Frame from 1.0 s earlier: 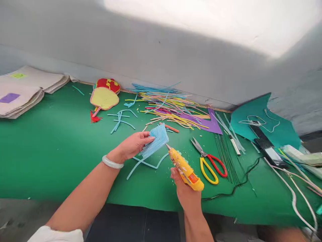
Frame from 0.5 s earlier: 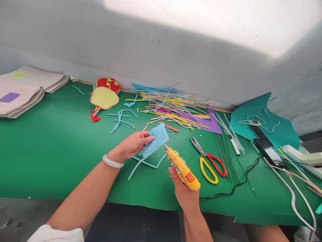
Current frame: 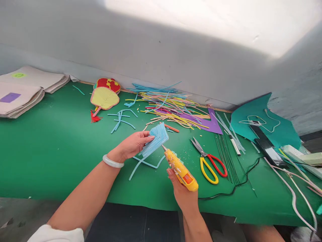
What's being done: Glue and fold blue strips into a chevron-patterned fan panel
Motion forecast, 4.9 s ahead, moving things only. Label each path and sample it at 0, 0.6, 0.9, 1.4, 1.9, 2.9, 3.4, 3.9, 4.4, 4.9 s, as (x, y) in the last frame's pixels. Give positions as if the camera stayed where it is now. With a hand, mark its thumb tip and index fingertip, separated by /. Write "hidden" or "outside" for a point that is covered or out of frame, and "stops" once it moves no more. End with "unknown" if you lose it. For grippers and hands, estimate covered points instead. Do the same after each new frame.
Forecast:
yellow hot glue gun: (180, 169) (178, 170) (177, 170) (175, 172) (173, 172) (171, 172) (170, 173) (168, 174) (167, 175) (170, 174)
right hand: (169, 168)/(170, 175) (167, 169)/(167, 173) (166, 170)/(165, 173) (163, 171)/(164, 170) (162, 172)/(162, 172) (161, 173)/(162, 178) (160, 174)/(162, 181) (159, 175)/(165, 185) (158, 176)/(163, 185) (160, 174)/(164, 183)

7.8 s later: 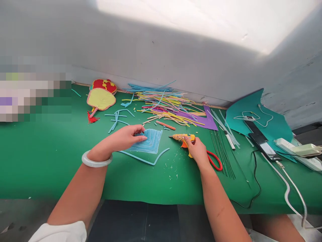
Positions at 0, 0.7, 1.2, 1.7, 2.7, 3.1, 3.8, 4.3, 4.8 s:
blue chevron pipe-cleaner panel: (148, 142) (149, 150) (151, 151) (151, 153) (154, 152) (156, 152) stops
left hand: (148, 137)/(144, 138) (149, 145)/(148, 143) (151, 146)/(149, 145) (151, 148)/(149, 147) (152, 154)/(153, 150) (154, 164)/(151, 159) (153, 161)/(152, 157) stops
right hand: (185, 137)/(189, 142) (162, 160)/(165, 162) (157, 163)/(160, 166) (156, 162)/(159, 166) (169, 151)/(169, 154) (169, 151)/(169, 155) (167, 152)/(168, 154) (166, 152)/(166, 153) (166, 151)/(165, 151)

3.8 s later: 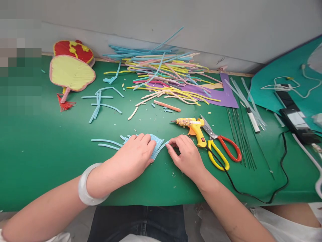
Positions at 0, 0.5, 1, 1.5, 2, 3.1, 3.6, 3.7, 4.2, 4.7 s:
left hand: (151, 157)/(149, 153) (151, 157)/(150, 151) (151, 157)/(150, 151) (152, 156)/(150, 151) (151, 156)/(156, 148) stops
right hand: (168, 144)/(169, 147) (167, 144)/(167, 145) (167, 143)/(166, 143) (168, 143)/(165, 142) stops

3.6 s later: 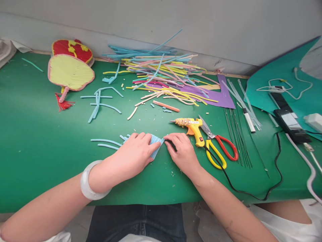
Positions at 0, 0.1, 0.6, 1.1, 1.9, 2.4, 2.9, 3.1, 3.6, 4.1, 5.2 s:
blue chevron pipe-cleaner panel: (154, 145) (154, 145) (154, 145) (154, 145) (154, 145) (154, 145) (154, 145) (154, 145) (154, 146) (142, 149) (140, 145)
V-shaped blue pipe cleaner: (153, 158) (153, 158) (154, 158) (154, 158) (154, 158) (154, 158) (154, 158) (154, 158) (154, 159) (151, 162) (144, 159)
left hand: (150, 157)/(156, 147) (150, 157)/(157, 147) (151, 156)/(158, 148) (150, 156)/(157, 147) (150, 157)/(155, 145) (150, 157)/(156, 145) (150, 157)/(157, 148) (150, 156)/(158, 148) (150, 156)/(164, 140) (129, 137)/(129, 135) (124, 152)/(129, 147)

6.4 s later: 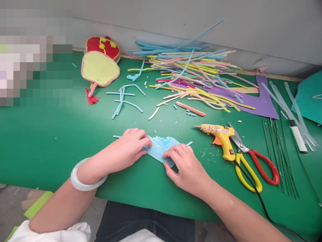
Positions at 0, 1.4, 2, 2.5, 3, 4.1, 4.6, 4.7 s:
blue chevron pipe-cleaner panel: (159, 148) (159, 148) (159, 148) (158, 148) (158, 148) (160, 148) (168, 150) (168, 150)
left hand: (145, 150)/(149, 149) (144, 150)/(148, 149) (142, 145)/(144, 148) (143, 144)/(143, 148) (141, 143)/(144, 145) (146, 142)/(153, 141) (166, 193)/(171, 145) (165, 190)/(170, 144)
right hand: (167, 162)/(164, 159) (168, 162)/(164, 159) (167, 162)/(164, 159) (167, 161)/(164, 159) (167, 162)/(164, 159) (169, 157)/(168, 157) (187, 142)/(184, 144) (188, 141)/(186, 143)

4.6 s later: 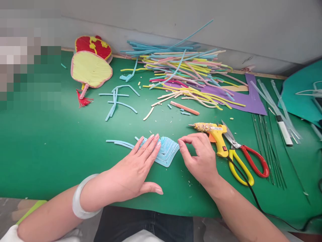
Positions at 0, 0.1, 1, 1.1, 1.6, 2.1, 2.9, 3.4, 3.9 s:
blue chevron pipe-cleaner panel: (163, 151) (164, 151) (165, 151) (166, 151) (165, 151) (162, 149) (166, 150) (156, 150) (160, 155)
left hand: (162, 193)/(166, 145) (162, 191)/(165, 145) (170, 189)/(172, 146) (169, 188)/(171, 146) (170, 190)/(174, 150) (170, 195)/(176, 158) (168, 179)/(173, 148) (145, 135)/(147, 133) (155, 143)/(159, 141)
right hand: (182, 141)/(179, 143) (183, 141)/(180, 143) (181, 141)/(180, 143) (182, 141)/(180, 143) (183, 140)/(181, 142) (192, 137)/(188, 140) (186, 136)/(182, 138) (168, 141)/(162, 135) (166, 143)/(165, 145)

